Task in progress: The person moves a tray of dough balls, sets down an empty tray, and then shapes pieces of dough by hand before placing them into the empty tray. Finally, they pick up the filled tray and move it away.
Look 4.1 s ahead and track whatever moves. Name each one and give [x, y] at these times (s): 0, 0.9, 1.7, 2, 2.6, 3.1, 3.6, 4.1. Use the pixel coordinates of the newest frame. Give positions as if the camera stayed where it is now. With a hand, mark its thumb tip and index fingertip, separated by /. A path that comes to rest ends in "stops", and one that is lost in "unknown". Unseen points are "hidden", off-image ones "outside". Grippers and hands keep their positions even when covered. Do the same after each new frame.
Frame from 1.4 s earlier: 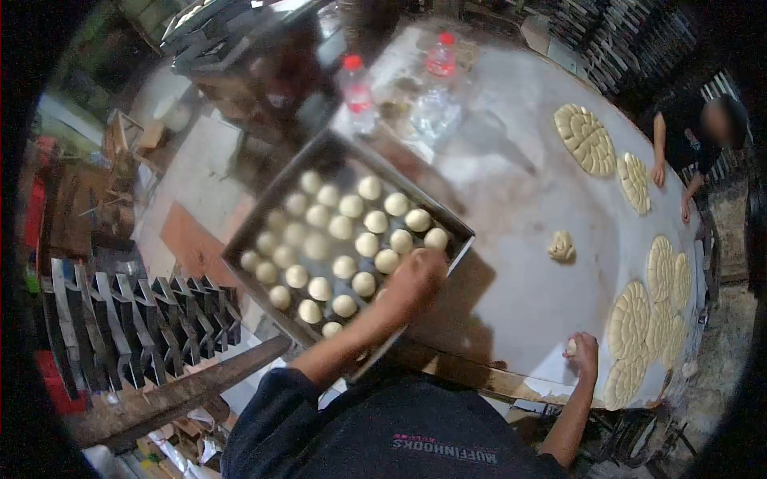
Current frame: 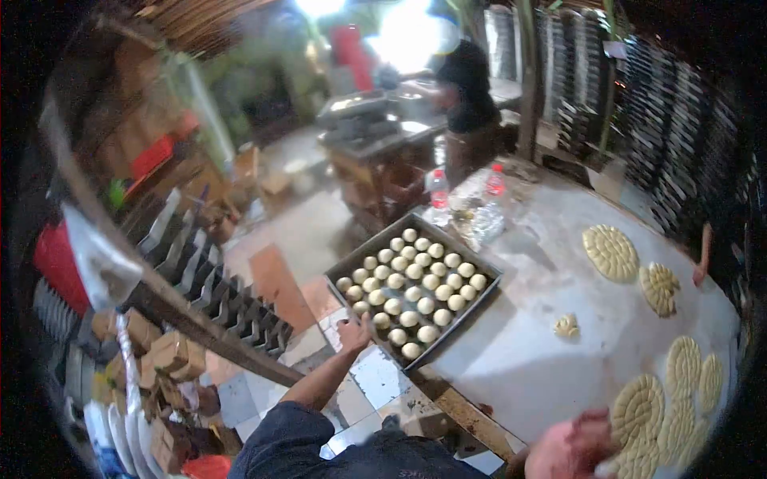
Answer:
empty metal baking tray with dark round marks: [161, 223] [161, 223] [161, 223] [139, 233] [143, 229] [221, 188] [378, 277] [406, 280]
metal tray of dough balls: [412, 289] [465, 269] stops
left hand: [368, 318]/[352, 313] outside [266, 438]/[258, 444] [280, 442]/[275, 452] [261, 448]/[260, 454] [253, 472]/[256, 473] [256, 439]/[257, 440] [300, 412]/[299, 410]
right hand: [570, 461]/[576, 435] [155, 477]/[140, 467] [160, 221]/[162, 209] [155, 203]/[152, 191] [155, 203]/[157, 206] [210, 197]/[217, 197] [429, 337]/[425, 348] [479, 306]/[480, 308]

